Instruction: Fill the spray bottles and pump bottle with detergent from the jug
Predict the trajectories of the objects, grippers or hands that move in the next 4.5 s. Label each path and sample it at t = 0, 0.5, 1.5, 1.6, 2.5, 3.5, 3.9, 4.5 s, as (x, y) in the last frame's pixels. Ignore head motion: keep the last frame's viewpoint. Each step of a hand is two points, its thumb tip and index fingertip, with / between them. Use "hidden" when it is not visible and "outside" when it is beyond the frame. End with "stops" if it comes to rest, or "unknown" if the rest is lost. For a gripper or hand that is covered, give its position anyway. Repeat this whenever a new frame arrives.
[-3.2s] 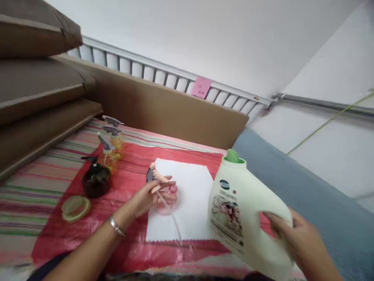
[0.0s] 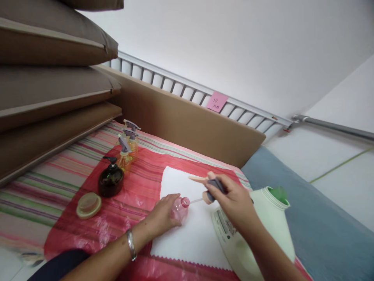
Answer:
grey and peach trigger spray head with tube: (213, 188) (189, 191) (190, 194) (191, 195) (192, 197) stops
left hand: (181, 224)/(181, 195) (180, 225)/(181, 195) (178, 225)/(181, 196) (179, 225)/(181, 197) (182, 214)/(186, 196) (183, 213)/(189, 198) (183, 212)/(188, 197) (181, 215)/(187, 194)
right hand: (208, 183)/(208, 185) (185, 187)/(184, 187) (185, 202)/(185, 197) (185, 203)/(186, 198) (182, 204)/(187, 200) (185, 206)/(185, 200) (185, 206)/(185, 199) (183, 206)/(184, 195)

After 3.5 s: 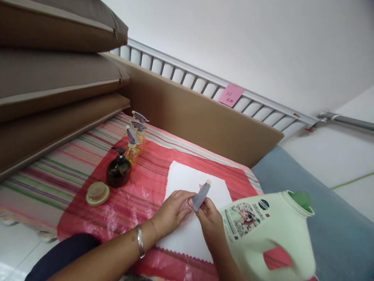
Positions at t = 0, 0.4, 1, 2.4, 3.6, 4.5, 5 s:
grey and peach trigger spray head with tube: (200, 196) (200, 196) (202, 197) (192, 192) stops
left hand: (191, 210)/(197, 195) (191, 209)/(197, 194) (189, 212)/(196, 191) (197, 205)/(194, 194) (196, 203)/(195, 195) (194, 204)/(197, 192) (193, 201)/(193, 193)
right hand: (193, 203)/(193, 196) (193, 203)/(193, 196) (191, 202)/(192, 192) (196, 195)/(192, 192) stops

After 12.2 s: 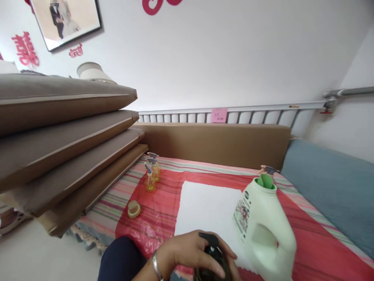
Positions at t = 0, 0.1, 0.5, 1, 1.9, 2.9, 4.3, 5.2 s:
dark green round pump bottle: (212, 265) (211, 268) (216, 251) (213, 261) (212, 252) (211, 253) (201, 222) (199, 225)
black pump head with white tube: (210, 240) (209, 239) (209, 228) (209, 228) (207, 219) (204, 222) (190, 209) (190, 213)
left hand: (229, 275)/(236, 261) (228, 276)/(234, 261) (219, 247)/(221, 229) (218, 245)/(221, 232) (214, 235)/(211, 220) (212, 235)/(212, 223) (199, 206)/(197, 199) (197, 208)/(199, 204)

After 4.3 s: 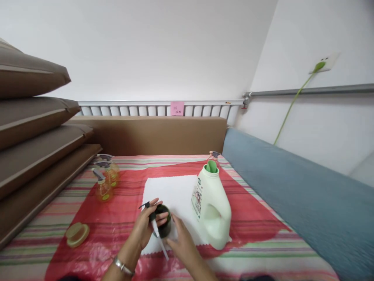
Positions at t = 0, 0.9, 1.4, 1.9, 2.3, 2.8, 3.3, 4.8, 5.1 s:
pale green detergent jug: (212, 205) (211, 210) (210, 238) (210, 233) (209, 229) (208, 225) (209, 222) stops
left hand: (158, 206)/(158, 199) (157, 209)/(160, 203) (157, 208)/(160, 204) stops
right hand: (170, 241)/(171, 215) (213, 204)/(219, 208) (212, 227)/(216, 225) (206, 221)/(210, 216) (204, 217)/(210, 212) (201, 213)/(209, 210) (200, 211)/(206, 204) (198, 207)/(204, 200) (197, 206)/(205, 200)

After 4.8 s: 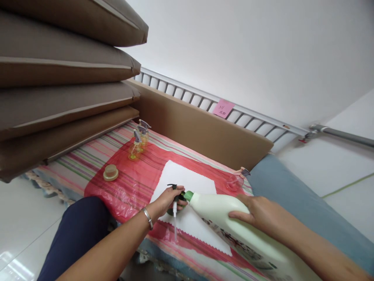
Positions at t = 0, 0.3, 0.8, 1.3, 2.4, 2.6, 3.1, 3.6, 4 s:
pale green detergent jug: (238, 226) (239, 227) (239, 227) (240, 227) (240, 226) (240, 227) (241, 228) (241, 239) (235, 213)
right hand: (232, 210)/(237, 207) (231, 209)/(237, 208) (231, 210)/(237, 207) (231, 210)/(237, 208) (230, 209)/(236, 206) (231, 210)/(236, 207) (230, 210)/(236, 208) (239, 217)/(240, 215) (251, 213)/(253, 224)

